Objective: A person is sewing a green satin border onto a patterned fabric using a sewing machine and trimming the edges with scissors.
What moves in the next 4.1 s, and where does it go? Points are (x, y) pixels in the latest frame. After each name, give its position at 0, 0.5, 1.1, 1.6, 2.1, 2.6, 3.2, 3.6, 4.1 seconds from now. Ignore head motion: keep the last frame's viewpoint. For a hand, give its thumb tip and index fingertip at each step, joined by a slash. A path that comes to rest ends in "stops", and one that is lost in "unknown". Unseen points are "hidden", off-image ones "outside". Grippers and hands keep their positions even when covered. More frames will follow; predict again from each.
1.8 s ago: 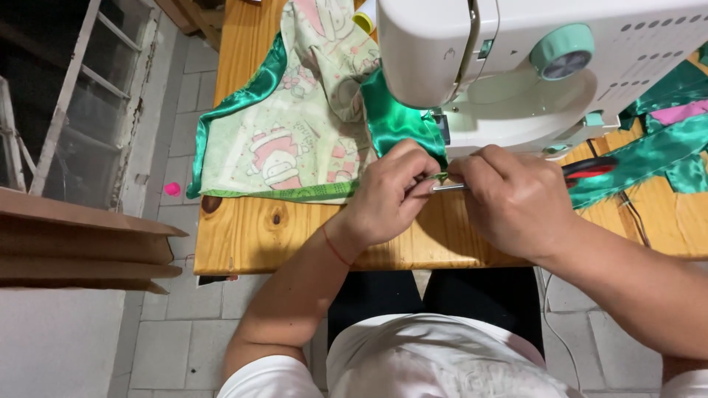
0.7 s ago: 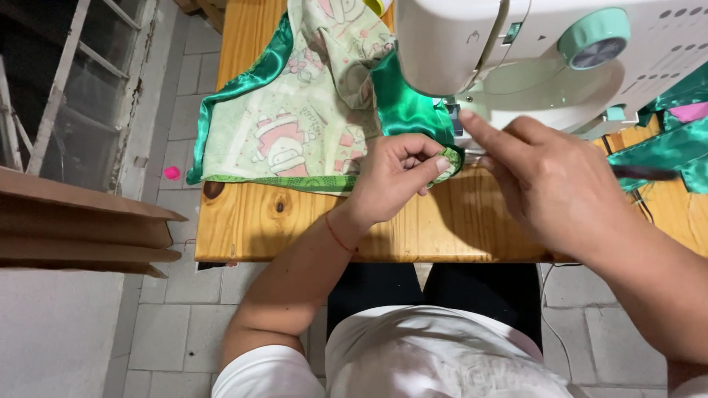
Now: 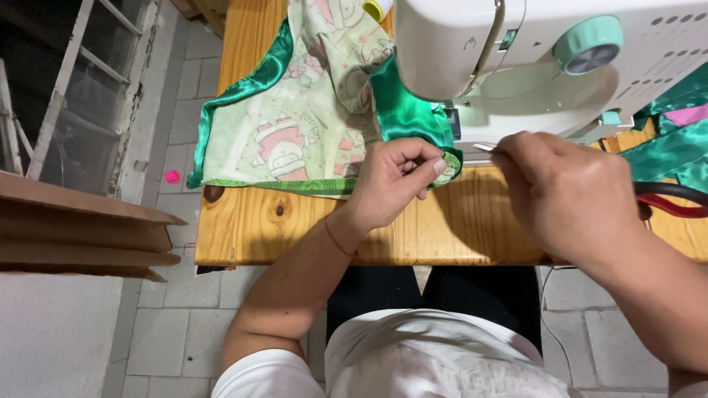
red and black scissors: (631, 190) (637, 181) (617, 185) stops
patterned fabric with green satin border: (326, 113) (328, 118) (329, 134) (338, 134) stops
left hand: (444, 163)/(441, 173) (440, 186)/(446, 183) (442, 237)/(440, 232) (456, 238)/(455, 223) (460, 225)/(464, 219) (452, 239)/(463, 237) (461, 207)/(462, 212) stops
right hand: (503, 152)/(513, 158) (564, 184)/(555, 167) (451, 214)/(442, 213) (471, 219)/(461, 232) (466, 218)/(472, 223) (477, 213)/(462, 213) (470, 220)/(467, 212) (463, 218)/(475, 206) (471, 218)/(467, 223)

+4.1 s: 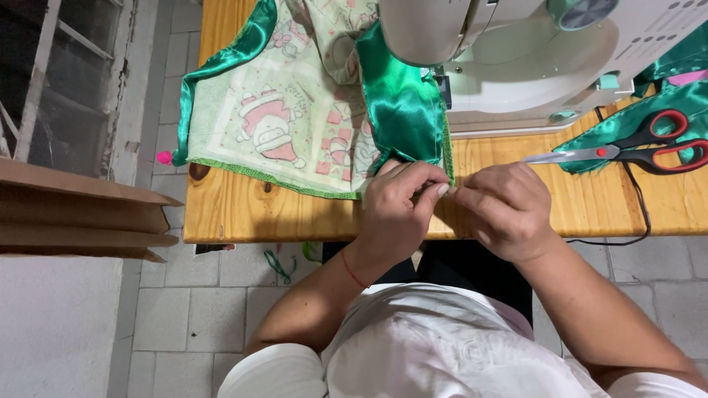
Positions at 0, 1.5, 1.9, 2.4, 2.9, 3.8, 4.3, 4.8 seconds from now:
left hand: (445, 182)/(445, 183) (448, 198)/(454, 185) (448, 190)/(453, 181) (451, 189)/(457, 178) (451, 193)/(453, 187) (430, 197)/(416, 164) (434, 205)/(435, 193) (433, 204)/(443, 195)
right hand: (459, 189)/(454, 195) (457, 186)/(460, 178) (457, 189)/(465, 180) (461, 188)/(473, 174) (462, 181)/(467, 167) (464, 187)/(455, 188) (459, 192)/(454, 192) (454, 194)/(448, 195)

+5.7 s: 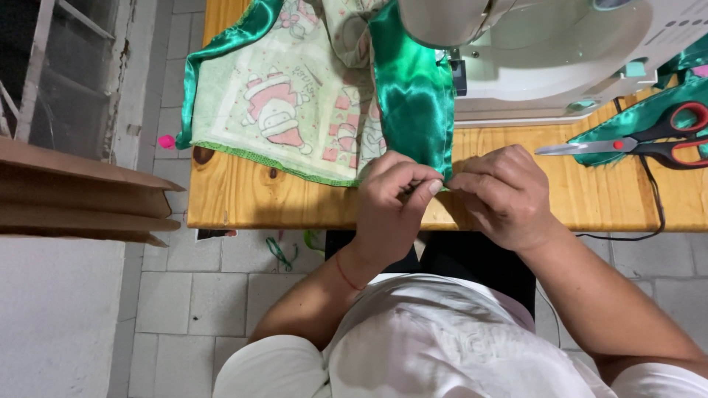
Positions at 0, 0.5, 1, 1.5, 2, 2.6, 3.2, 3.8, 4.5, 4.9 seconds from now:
left hand: (436, 176)/(438, 177) (438, 185)/(444, 180) (446, 193)/(449, 180) (447, 188)/(448, 184) (444, 184)/(442, 184) (443, 185)/(440, 187) (451, 183)/(443, 174) (455, 207)/(435, 174) (427, 194)/(420, 162) (444, 185)/(450, 179)
right hand: (459, 178)/(452, 182) (453, 181)/(457, 183) (455, 179)/(461, 181) (456, 180)/(462, 183) (454, 179)/(461, 184) (454, 178)/(461, 184) (464, 181)/(451, 180) (463, 177)/(463, 175) stops

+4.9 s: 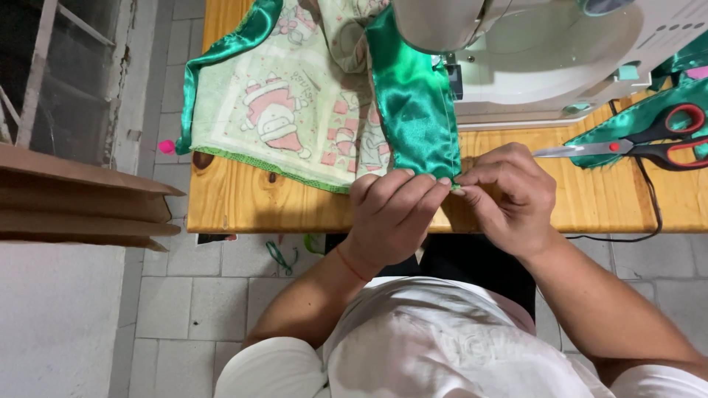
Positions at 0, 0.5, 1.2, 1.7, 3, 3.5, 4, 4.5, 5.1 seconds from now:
patterned fabric with green satin border: (329, 96) (328, 96) (329, 95) (327, 95) (321, 82) (324, 74) stops
left hand: (441, 190)/(448, 184) (443, 184)/(444, 188) (442, 186)/(445, 190) (428, 195)/(433, 190) (429, 134)/(435, 74) (415, 144)/(448, 76) (409, 152)/(447, 75) (409, 150)/(448, 70) (410, 155)/(452, 67)
right hand: (457, 183)/(462, 180) (457, 186)/(462, 184) (466, 184)/(463, 192) (451, 189)/(447, 195) (439, 192)/(443, 195) (440, 181)/(443, 188) (442, 179)/(446, 187) (450, 175)/(441, 174) (448, 170)/(442, 170)

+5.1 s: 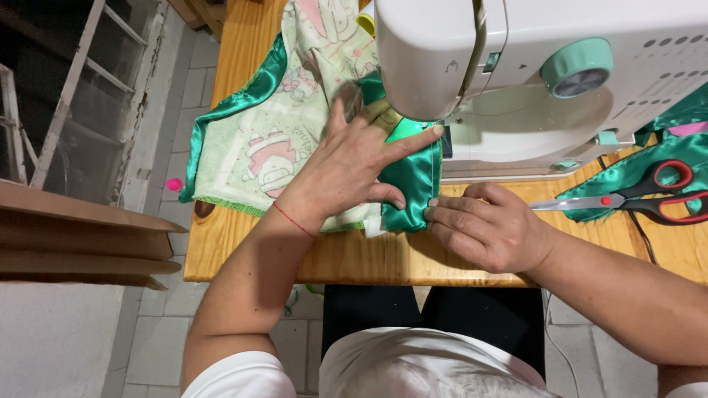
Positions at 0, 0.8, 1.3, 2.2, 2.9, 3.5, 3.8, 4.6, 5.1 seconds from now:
left hand: (404, 207)/(440, 129) (375, 83)/(391, 78) (396, 89)/(391, 84) (384, 90)/(395, 88) (392, 80)/(397, 84) (392, 77)/(393, 83) (391, 74)/(393, 78) (397, 65)/(399, 66) (399, 65)/(391, 75)
right hand: (438, 227)/(433, 226) (436, 223)/(430, 218) (435, 228)/(430, 220) (436, 219)/(433, 214) (436, 210)/(432, 208) (430, 211)/(432, 204) (429, 211)/(432, 204) (440, 196)/(431, 193) (433, 188)/(434, 188)

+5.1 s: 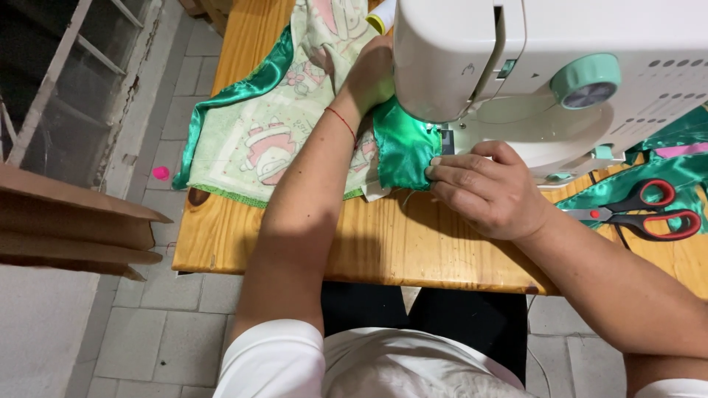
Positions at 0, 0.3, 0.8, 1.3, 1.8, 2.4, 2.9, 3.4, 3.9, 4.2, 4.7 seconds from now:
left hand: (405, 66)/(397, 76) (397, 67)/(396, 74) (405, 73)/(420, 76) (405, 74)/(425, 74) (401, 64)/(397, 77) (425, 177)/(427, 160) (425, 172)/(423, 163) (422, 167)/(420, 162) (423, 171)/(428, 158) (421, 170)/(430, 156) (418, 162)/(426, 152)
right hand: (437, 187)/(436, 188) (437, 183)/(437, 186) (439, 176)/(436, 178) (435, 169)/(435, 171) (439, 165)/(439, 166) (443, 162)/(444, 170) (439, 163)/(440, 175) (438, 162)/(440, 173) (441, 159)/(442, 170) stops

